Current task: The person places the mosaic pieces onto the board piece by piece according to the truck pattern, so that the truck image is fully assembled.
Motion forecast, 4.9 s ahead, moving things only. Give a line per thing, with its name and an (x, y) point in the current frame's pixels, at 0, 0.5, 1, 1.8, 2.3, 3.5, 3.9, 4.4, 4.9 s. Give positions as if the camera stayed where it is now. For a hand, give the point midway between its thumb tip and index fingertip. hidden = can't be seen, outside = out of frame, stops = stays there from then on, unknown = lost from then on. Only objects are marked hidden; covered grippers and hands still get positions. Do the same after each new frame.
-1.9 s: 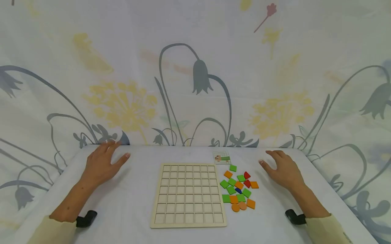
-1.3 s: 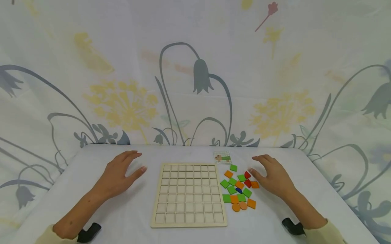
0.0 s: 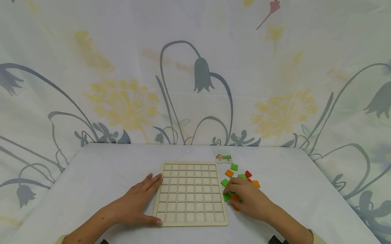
green square tile: (227, 197) (228, 197) (218, 193) (216, 196) stops
green square tile: (225, 182) (225, 182) hidden hidden hidden (225, 185) (217, 186) (215, 184) (215, 188)
right hand: (228, 198) (228, 198) (218, 190) (216, 193) (222, 183) (227, 182) (220, 184) (217, 181) (222, 182)

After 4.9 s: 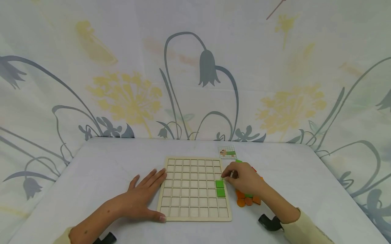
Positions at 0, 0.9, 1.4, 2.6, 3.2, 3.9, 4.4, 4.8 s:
green square tile: hidden (232, 181) (211, 180) (211, 184) stops
green square tile: hidden hidden hidden (236, 177) (232, 177) (211, 190) stops
right hand: (226, 178) (234, 180) (214, 177) (238, 176) (233, 176) (214, 187) (229, 178) (248, 172)

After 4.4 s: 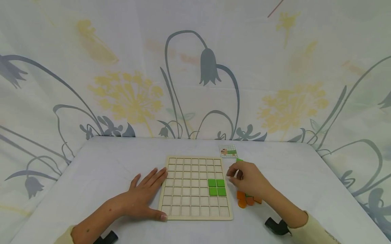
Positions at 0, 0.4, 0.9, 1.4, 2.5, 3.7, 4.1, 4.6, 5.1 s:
green square tile: (248, 172) (248, 172) (247, 173) (239, 171) (203, 183) stops
green square tile: (239, 161) (239, 161) (239, 161) (239, 161) (239, 161) (239, 163) (235, 163) (210, 178) (203, 188)
right hand: (230, 177) (249, 171) (249, 173) (239, 171) (206, 179) (240, 163) (235, 163) (213, 177) (206, 186)

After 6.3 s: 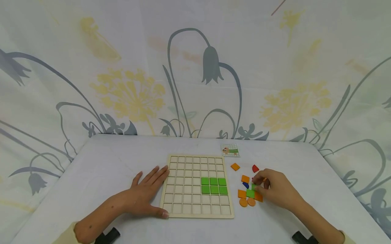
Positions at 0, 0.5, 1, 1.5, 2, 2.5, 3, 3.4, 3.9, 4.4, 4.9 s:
green square tile: (255, 188) (255, 188) (250, 186) (219, 181) (198, 184) (197, 188) stops
right hand: (254, 186) (253, 187) (251, 183) (219, 180) (199, 181) (198, 184) (223, 182) (247, 185) (249, 194) stops

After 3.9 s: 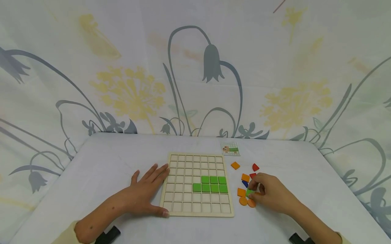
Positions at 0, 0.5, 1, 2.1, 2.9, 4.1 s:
green square tile: (250, 193) (250, 192) (249, 192) (206, 176) (197, 179) (197, 179)
right hand: (249, 192) (249, 191) (248, 192) (208, 175) (198, 179) (211, 182)

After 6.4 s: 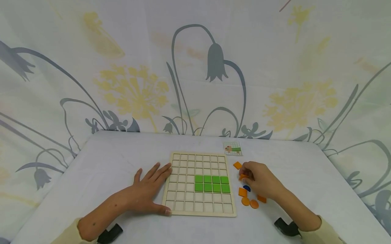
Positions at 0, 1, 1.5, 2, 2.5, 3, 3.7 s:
orange square tile: (243, 176) (194, 183) (191, 186) stops
orange square tile: (238, 165) (238, 165) (238, 165) (238, 165) (237, 165) (234, 165) (200, 173)
right hand: (242, 178) (195, 182) (192, 183) (207, 177) (237, 162) (235, 164) (202, 171)

